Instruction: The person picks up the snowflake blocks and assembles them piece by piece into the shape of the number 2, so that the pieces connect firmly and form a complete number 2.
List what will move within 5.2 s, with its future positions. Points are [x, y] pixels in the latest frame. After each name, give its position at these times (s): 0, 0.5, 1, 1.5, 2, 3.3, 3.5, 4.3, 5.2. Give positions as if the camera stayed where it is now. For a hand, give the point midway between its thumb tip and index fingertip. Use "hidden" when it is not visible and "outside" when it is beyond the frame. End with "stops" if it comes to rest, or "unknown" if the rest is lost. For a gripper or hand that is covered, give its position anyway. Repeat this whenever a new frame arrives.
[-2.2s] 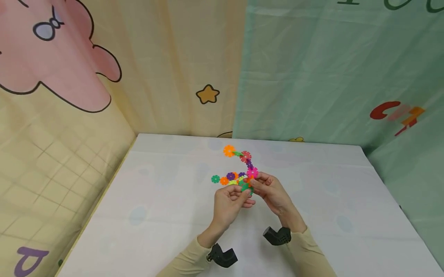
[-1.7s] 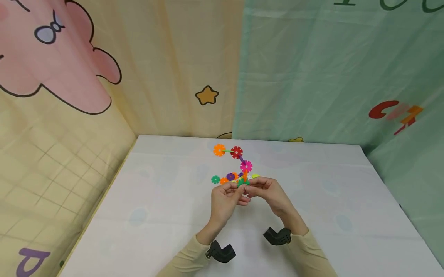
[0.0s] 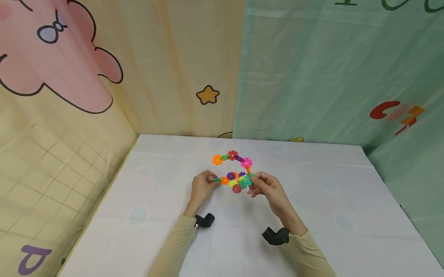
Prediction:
curved chain of colorful snowflake blocks: [243, 160] [246, 159] [245, 160] [245, 162] [247, 161] [251, 159] [250, 159] [254, 159] [255, 158]
green snowflake block: [217, 180] [236, 181] [242, 183] [244, 184] [245, 183] [247, 182] stops
left hand: [217, 181] [237, 185] [241, 189] [245, 191] [246, 193] [248, 189] [248, 191] [247, 189] [244, 184]
right hand: [249, 181] [250, 180] [250, 182] [253, 185] [255, 186] [256, 183] stops

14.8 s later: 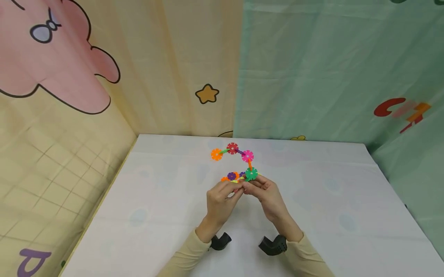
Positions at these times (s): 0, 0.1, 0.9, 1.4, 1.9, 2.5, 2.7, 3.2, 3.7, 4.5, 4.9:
green snowflake block: [243, 180] [245, 179] [255, 176] [257, 176] [258, 176] [258, 176] [258, 176] [251, 179] [249, 180] stops
red snowflake block: hidden hidden [235, 191] [233, 196] [232, 200] [230, 198] [236, 191] [246, 189] [245, 188] stops
left hand: [243, 188] [243, 187] [241, 192] [235, 199] [233, 203] [232, 201] [236, 194] [243, 190] stops
right hand: [242, 182] [245, 180] [254, 172] [257, 173] [259, 173] [258, 172] [257, 172] [253, 175] [250, 180] [248, 184] [246, 181]

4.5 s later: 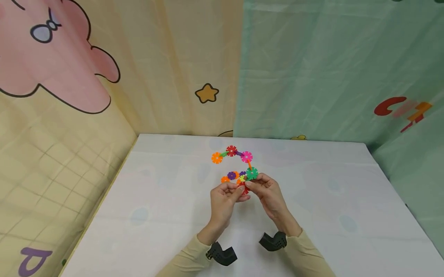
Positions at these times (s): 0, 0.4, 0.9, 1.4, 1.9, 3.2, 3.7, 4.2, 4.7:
curved chain of colorful snowflake blocks: [247, 157] [245, 155] [240, 153] [248, 151] [249, 151] [252, 152] stops
green snowflake block: [247, 180] [247, 178] [244, 175] [252, 171] [254, 170] [252, 173] stops
red snowflake block: [243, 188] [243, 185] [240, 182] [249, 179] [251, 179] [247, 179] stops
yellow snowflake block: hidden hidden hidden [234, 189] [228, 193] [241, 188] [244, 189] [241, 188] [240, 187]
left hand: [242, 189] [241, 187] [237, 182] [237, 189] [230, 196] [240, 193] [241, 195] [239, 193] [239, 191]

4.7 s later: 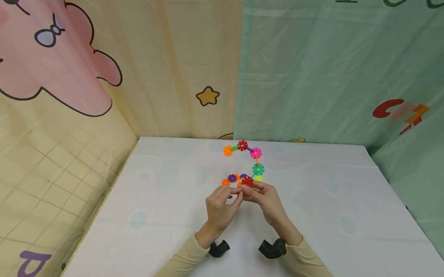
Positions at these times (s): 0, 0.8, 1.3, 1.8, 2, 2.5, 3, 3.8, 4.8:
curved chain of colorful snowflake blocks: [256, 155] [257, 150] [259, 148] [259, 146] [259, 146] [258, 147] [261, 148] [259, 148] [256, 143]
green snowflake block: [253, 176] [258, 168] [260, 167] [262, 165] [262, 165] [261, 166] [260, 168] [258, 167] [258, 159]
red snowflake block: [247, 182] [255, 176] [257, 174] [258, 173] [258, 173] [257, 173] [256, 176] [254, 174] [255, 166]
yellow snowflake block: [241, 189] [248, 184] [252, 182] [255, 182] [256, 181] [252, 182] [249, 183] [248, 183] [252, 173]
orange snowflake block: [225, 182] [225, 182] [224, 182] [237, 184] [242, 188] [247, 191] [246, 190] [246, 189] [249, 182]
left hand: [240, 192] [224, 183] [224, 184] [237, 189] [241, 192] [245, 194] [244, 192] [244, 191] [233, 179]
right hand: [241, 188] [249, 182] [254, 180] [255, 177] [256, 177] [253, 178] [250, 181] [249, 180] [250, 184]

